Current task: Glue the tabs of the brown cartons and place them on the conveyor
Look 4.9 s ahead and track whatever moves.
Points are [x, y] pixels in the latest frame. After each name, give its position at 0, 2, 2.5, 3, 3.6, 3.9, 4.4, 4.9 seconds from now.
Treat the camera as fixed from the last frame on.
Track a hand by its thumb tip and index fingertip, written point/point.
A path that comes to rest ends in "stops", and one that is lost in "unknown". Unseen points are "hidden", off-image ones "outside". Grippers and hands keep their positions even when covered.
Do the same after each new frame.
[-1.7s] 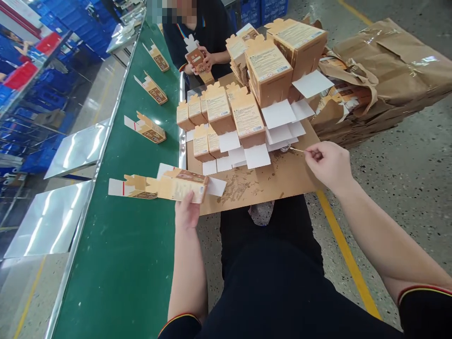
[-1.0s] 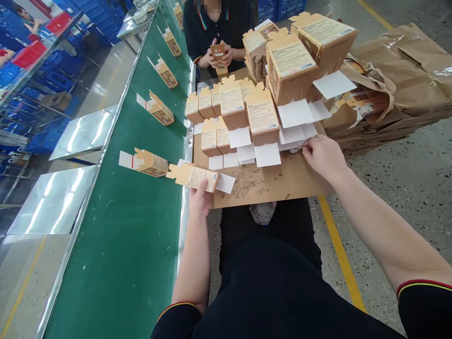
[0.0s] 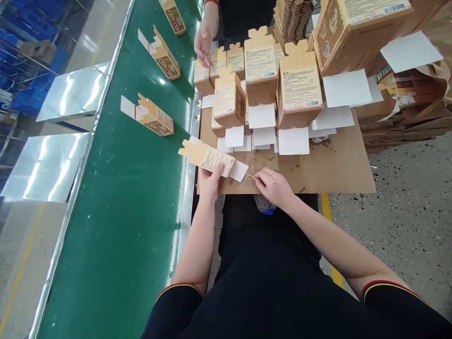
thin glue swab: [250, 176] [340, 157] [320, 139] [337, 145] [253, 187] [247, 193] [269, 182] [274, 189]
brown printed carton: [210, 158] [178, 54] stops
brown printed carton: [218, 122] [218, 122] [207, 109] [205, 172] [220, 169] [220, 169] [235, 176] [239, 178]
left hand: [223, 163]/[213, 154] [183, 126]/[179, 124] [205, 115]/[202, 117] [209, 173]/[198, 157] [224, 171]/[212, 160] [225, 171]/[212, 160] [240, 183]/[216, 169] [243, 181]/[219, 173]
right hand: [254, 177]/[254, 183] [348, 164]/[344, 167] [318, 135]/[318, 144] [339, 145]/[337, 153] [259, 189]/[257, 196] [253, 194]/[253, 201] [276, 187]/[272, 193] [283, 193]/[280, 201]

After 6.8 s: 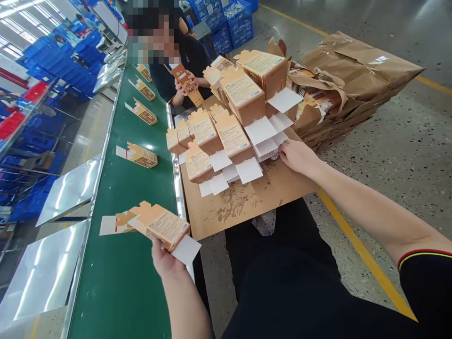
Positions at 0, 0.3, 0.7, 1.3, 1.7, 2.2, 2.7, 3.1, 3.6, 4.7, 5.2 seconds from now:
thin glue swab: hidden [293, 164] [244, 207] [246, 207] [261, 204] [266, 199] [257, 202] [282, 197] [295, 173] [258, 204] [230, 216]
brown printed carton: [162, 226] [197, 214] [203, 219] [210, 217] [223, 211] [147, 247] [138, 246] [135, 159] stops
brown printed carton: hidden hidden hidden hidden hidden [179, 173] [179, 173] [179, 173] [178, 171] [195, 209] [191, 210]
left hand: [152, 237]/[156, 226] [210, 224]/[201, 204] [220, 224]/[213, 204] [225, 225]/[219, 209] [228, 221]/[222, 207] [165, 243]/[151, 236] [167, 242]/[154, 234] [161, 249]/[140, 246] [180, 170]/[175, 174] [211, 211]/[199, 205] [212, 210]/[202, 205]
right hand: [278, 151]/[279, 158] [300, 166]/[298, 170] [250, 206]/[250, 212] [253, 206]/[252, 213] [271, 202]/[270, 210] [276, 198]/[275, 205] [266, 199]/[268, 207] [293, 197]/[293, 203] [306, 175]/[304, 178] [269, 202]/[268, 207] [233, 214]/[237, 220]

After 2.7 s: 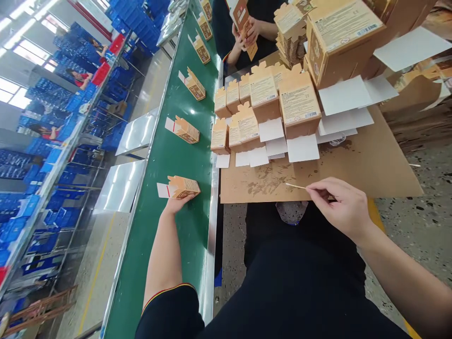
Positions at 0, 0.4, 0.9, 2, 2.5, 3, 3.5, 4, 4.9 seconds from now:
thin glue swab: [297, 186] [331, 190] [359, 168] [295, 189] [258, 192] [276, 187] [290, 192] [318, 185] [344, 141]
brown printed carton: [184, 187] [193, 103] stops
brown printed carton: [220, 137] [220, 137] [219, 135] [231, 174] [228, 173] [239, 177] [202, 186] [182, 154] [182, 154]
brown printed carton: hidden hidden hidden hidden [220, 141] [220, 141] [220, 141] [220, 141] [213, 176]
left hand: [197, 195]/[189, 185] [192, 199]/[178, 191] [220, 135]/[214, 138] [242, 182]/[230, 173] [243, 181]/[233, 174] [251, 187]/[233, 176] [217, 187]/[197, 184] [183, 194]/[164, 199] [212, 179]/[212, 172]
right hand: [308, 187]/[308, 195] [347, 195]/[345, 201] [376, 174]/[370, 177] [309, 191]/[305, 196] [261, 191]/[263, 198] [286, 189]/[283, 197] [301, 195]/[297, 202] [330, 189]/[326, 196] [349, 142]/[348, 148]

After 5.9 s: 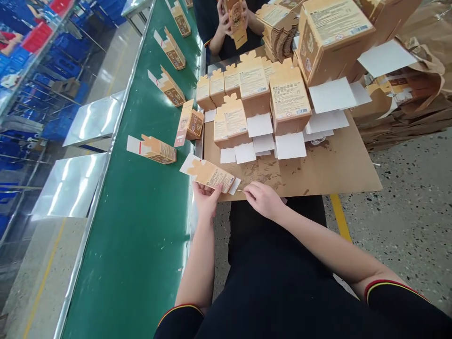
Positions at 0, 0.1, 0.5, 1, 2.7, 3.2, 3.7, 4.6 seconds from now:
thin glue swab: [241, 190] [239, 191] [250, 182] [266, 194] [334, 170] [319, 140] [301, 181] [256, 188]
brown printed carton: [212, 176] [211, 176] [216, 179] [213, 180] [160, 104] stops
brown printed carton: [191, 123] [191, 123] [191, 123] [191, 123] [185, 144] [216, 175] [219, 182] [228, 186]
left hand: [221, 184]/[203, 172] [221, 184]/[203, 172] [228, 188]/[209, 178] [221, 188]/[198, 182] [193, 160]/[162, 143] [219, 189]/[212, 174] [224, 196]/[220, 183] [227, 197]/[223, 180]
right hand: [245, 191]/[244, 198] [243, 191]/[243, 198] [258, 183]/[255, 190] [278, 195]/[274, 203] [349, 175]/[343, 179] [321, 139]/[316, 143] [313, 184]/[309, 187] [264, 189]/[261, 195]

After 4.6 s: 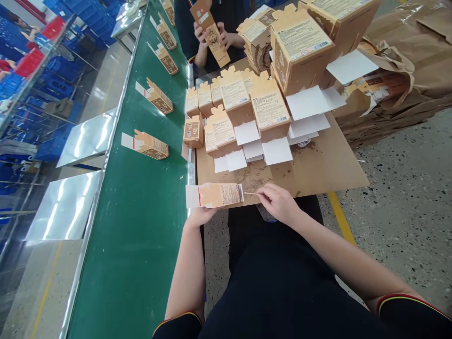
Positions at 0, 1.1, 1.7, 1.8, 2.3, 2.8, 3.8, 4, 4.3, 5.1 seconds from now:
thin glue swab: [251, 193] [274, 189] [302, 185] [303, 186] [333, 159] [307, 143] [249, 196] [257, 192] [264, 195] [274, 190]
brown printed carton: [220, 195] [145, 209] [155, 106] stops
brown printed carton: [193, 132] [193, 132] [193, 132] [193, 132] [170, 132] [209, 185] [209, 189] [219, 193] [225, 193] [140, 217]
left hand: [223, 204]/[219, 188] [164, 208]/[147, 203] [172, 150]/[165, 144] [183, 133]/[177, 128] [175, 139]/[161, 135] [218, 197]/[206, 183] [227, 196]/[212, 184] [237, 200]/[214, 189] [237, 200]/[213, 192] [172, 205]/[144, 214]
right hand: [259, 193]/[257, 200] [285, 190]/[283, 197] [315, 188]/[313, 194] [316, 189]/[313, 194] [346, 165]/[341, 168] [308, 141]/[305, 148] [255, 197]/[252, 203] [265, 194]/[262, 201] [273, 198]/[270, 205] [285, 192]/[283, 201]

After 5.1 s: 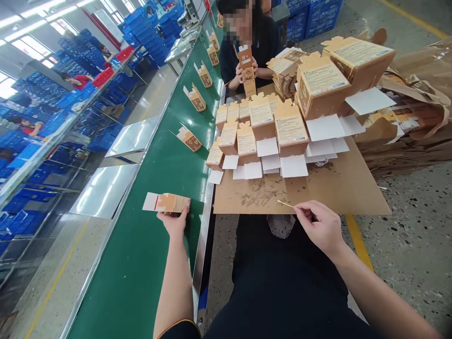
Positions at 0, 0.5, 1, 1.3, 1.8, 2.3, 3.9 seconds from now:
thin glue swab: [286, 203] [346, 169] [324, 165] [346, 168] [258, 203] [264, 198] [325, 162]
brown printed carton: [172, 203] [185, 177] stops
brown printed carton: [216, 155] [216, 155] [208, 169] [199, 191] [228, 190] [235, 196] [178, 186]
left hand: [189, 203]/[165, 207] [196, 164]/[193, 164] [203, 177]/[200, 174] [208, 199]/[202, 186] [240, 196]/[226, 186] [248, 201]/[224, 190] unknown
right hand: [297, 207]/[295, 215] [355, 173]/[353, 180] [321, 160]/[326, 168] [352, 173]/[345, 177] [262, 205]/[261, 212] [272, 200]/[269, 206] [329, 163]/[326, 167]

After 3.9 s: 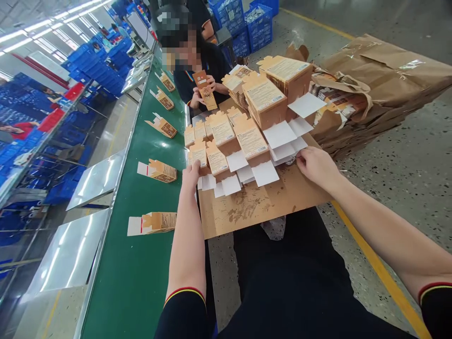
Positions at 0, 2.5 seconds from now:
thin glue swab: [295, 158] [267, 208]
right hand: [298, 158]/[297, 162] [278, 207]/[276, 215]

